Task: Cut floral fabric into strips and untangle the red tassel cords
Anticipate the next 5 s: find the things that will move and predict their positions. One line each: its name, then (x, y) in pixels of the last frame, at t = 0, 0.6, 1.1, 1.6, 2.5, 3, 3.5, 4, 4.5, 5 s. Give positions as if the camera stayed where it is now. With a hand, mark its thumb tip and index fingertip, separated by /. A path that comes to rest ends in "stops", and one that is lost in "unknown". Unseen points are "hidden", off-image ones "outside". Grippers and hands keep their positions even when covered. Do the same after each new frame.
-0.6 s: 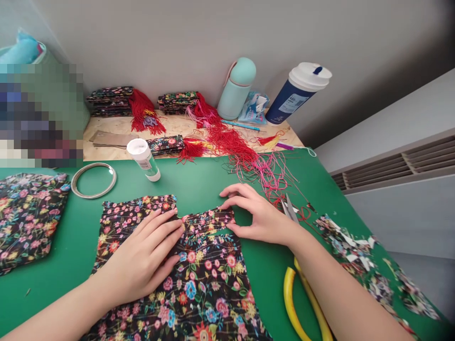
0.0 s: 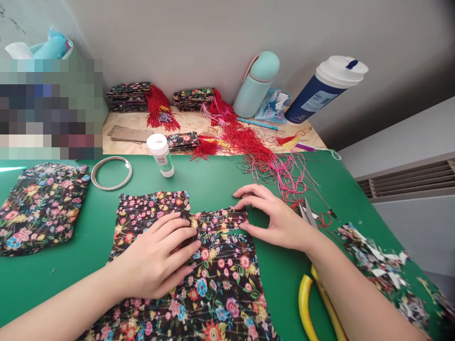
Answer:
small floral fabric strip: (219, 220) (224, 208) (232, 188) stops
large black floral fabric piece: (192, 279) (188, 280) (182, 293) (173, 311) (144, 320) (138, 322) (150, 303) (151, 298) (151, 297) (152, 302)
scissors with red and yellow handles: (318, 275) (318, 275) (318, 275) (318, 275) (318, 275) (318, 275) (321, 274) (325, 273) (362, 324) (322, 311)
left hand: (187, 263)/(201, 245) (185, 257)/(199, 235) (201, 281)/(177, 230) (170, 330)/(200, 260) outside/(198, 272) outside/(217, 302) (181, 323)/(214, 278) (184, 325)/(217, 281) (186, 327)/(219, 279) (191, 337)/(219, 276)
right hand: (243, 221)/(237, 212) (245, 213)/(243, 204) (240, 212)/(235, 205) (264, 313)/(257, 314) outside (215, 266)/(213, 261) (325, 297)/(341, 283) (326, 295)/(347, 290) outside/(368, 318) unknown

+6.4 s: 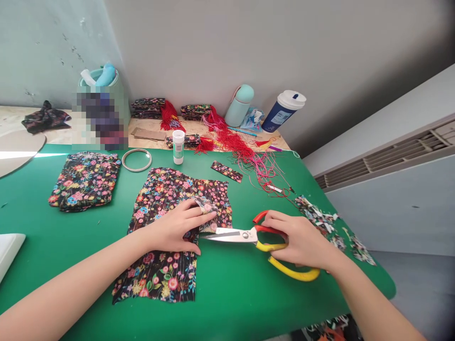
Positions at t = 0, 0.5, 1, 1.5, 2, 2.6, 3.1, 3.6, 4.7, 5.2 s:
scissors with red and yellow handles: (259, 238) (254, 238) (253, 238) (252, 238) (253, 238) (254, 238) (253, 237) stops
left hand: (201, 253)/(216, 214) (201, 253)/(217, 213) (200, 253)/(218, 210) (201, 254)/(219, 210) (201, 254)/(219, 210) (201, 252)/(218, 206) (201, 237)/(215, 205) (191, 227)/(207, 203) stops
right hand: (280, 245)/(263, 233) (273, 244)/(254, 233) (270, 244)/(254, 234) (269, 244)/(256, 237) (260, 246)/(256, 239) (257, 250)/(257, 241) (257, 250)/(256, 240) (257, 248)/(253, 236) (251, 246)/(252, 238) (252, 247)/(256, 240)

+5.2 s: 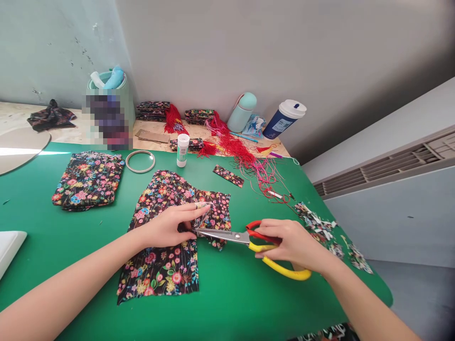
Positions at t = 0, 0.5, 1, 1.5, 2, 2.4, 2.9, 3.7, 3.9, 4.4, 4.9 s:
large black floral fabric piece: (173, 235) (173, 235) (174, 236) (174, 235) (174, 238) (176, 236) (173, 235) (182, 271) (184, 239) (180, 234) (182, 234)
scissors with red and yellow handles: (252, 240) (259, 241) (319, 238) (310, 232) (324, 243) stops
left hand: (192, 233)/(212, 207) (191, 233)/(213, 206) (191, 230)/(211, 202) (193, 230)/(212, 204) (193, 230)/(212, 211) (176, 236)/(177, 224) (151, 227)/(146, 230) (135, 224)/(129, 224) (151, 207)/(145, 208) (158, 209)/(151, 204) (187, 243)/(180, 248)
right hand: (253, 252)/(257, 245) (259, 252)/(263, 245) (313, 247)/(320, 246) (307, 243)/(320, 238) (207, 213)/(192, 198) (217, 230)/(222, 236) (219, 237)/(215, 240) (247, 211)/(242, 216) (222, 196)/(222, 201) (217, 201)/(218, 194) (216, 203)/(215, 197)

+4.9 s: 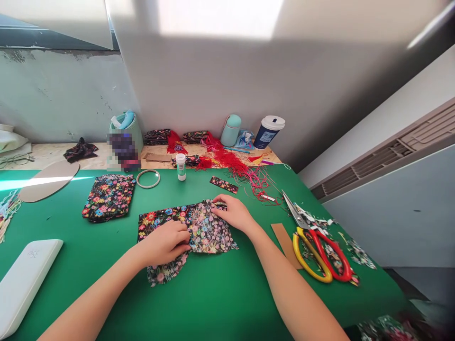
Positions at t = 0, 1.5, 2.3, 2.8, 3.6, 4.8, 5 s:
large black floral fabric piece: (185, 237) (185, 239) (185, 238) (184, 238) (175, 243) stops
left hand: (189, 244)/(183, 248) (176, 219)/(180, 210) (189, 234)/(195, 217) (189, 226)/(193, 205) (186, 216)/(185, 200) (178, 225)/(175, 204) (168, 211)/(168, 203)
right hand: (214, 209)/(213, 204) (214, 208)/(213, 202) (220, 205)/(223, 206) (212, 202)/(211, 204) (196, 229)/(195, 230) (197, 233)/(190, 227) (196, 229)/(191, 225)

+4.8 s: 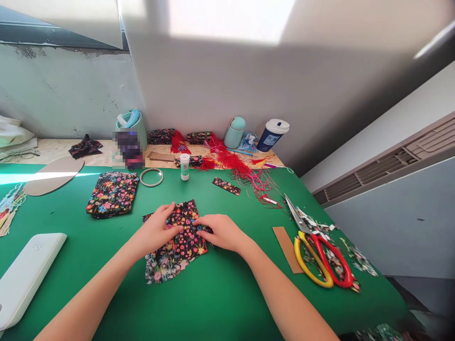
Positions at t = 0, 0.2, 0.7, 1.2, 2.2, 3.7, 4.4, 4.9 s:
large black floral fabric piece: (176, 242) (176, 241) (177, 244) (178, 243) (180, 240) (182, 241) (183, 227) (184, 232)
left hand: (181, 224)/(178, 203) (171, 209)/(170, 202) (178, 216)/(182, 216) (172, 219)/(173, 213) (168, 211)/(170, 207) (170, 226)/(174, 221) (160, 216)/(169, 214) (170, 227)/(171, 227)
right hand: (199, 232)/(192, 226) (198, 228)/(194, 225) (201, 213)/(202, 209) (204, 216)/(205, 213) (207, 213)/(207, 211) (205, 228)/(208, 223) (214, 222)/(212, 223) (205, 235)/(206, 235)

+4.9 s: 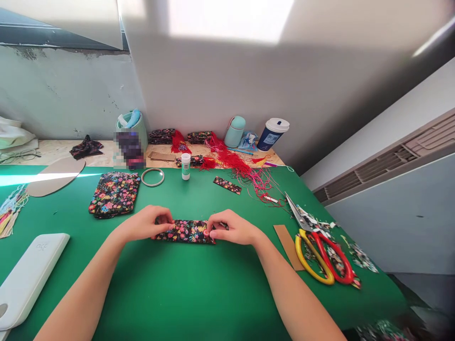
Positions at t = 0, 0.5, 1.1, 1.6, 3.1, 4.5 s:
large black floral fabric piece: (186, 231) (194, 234) (196, 234) (191, 224) (192, 227) (116, 187)
left hand: (172, 226)/(173, 226) (180, 228)/(190, 222) (196, 235)/(196, 201) (196, 216)/(196, 202) (193, 214)/(191, 208) (131, 188)/(117, 180)
right hand: (207, 234)/(208, 234) (208, 228)/(209, 228) (209, 208)/(207, 202) (197, 222)/(198, 220) (197, 223)/(205, 230) (284, 240)/(288, 243)

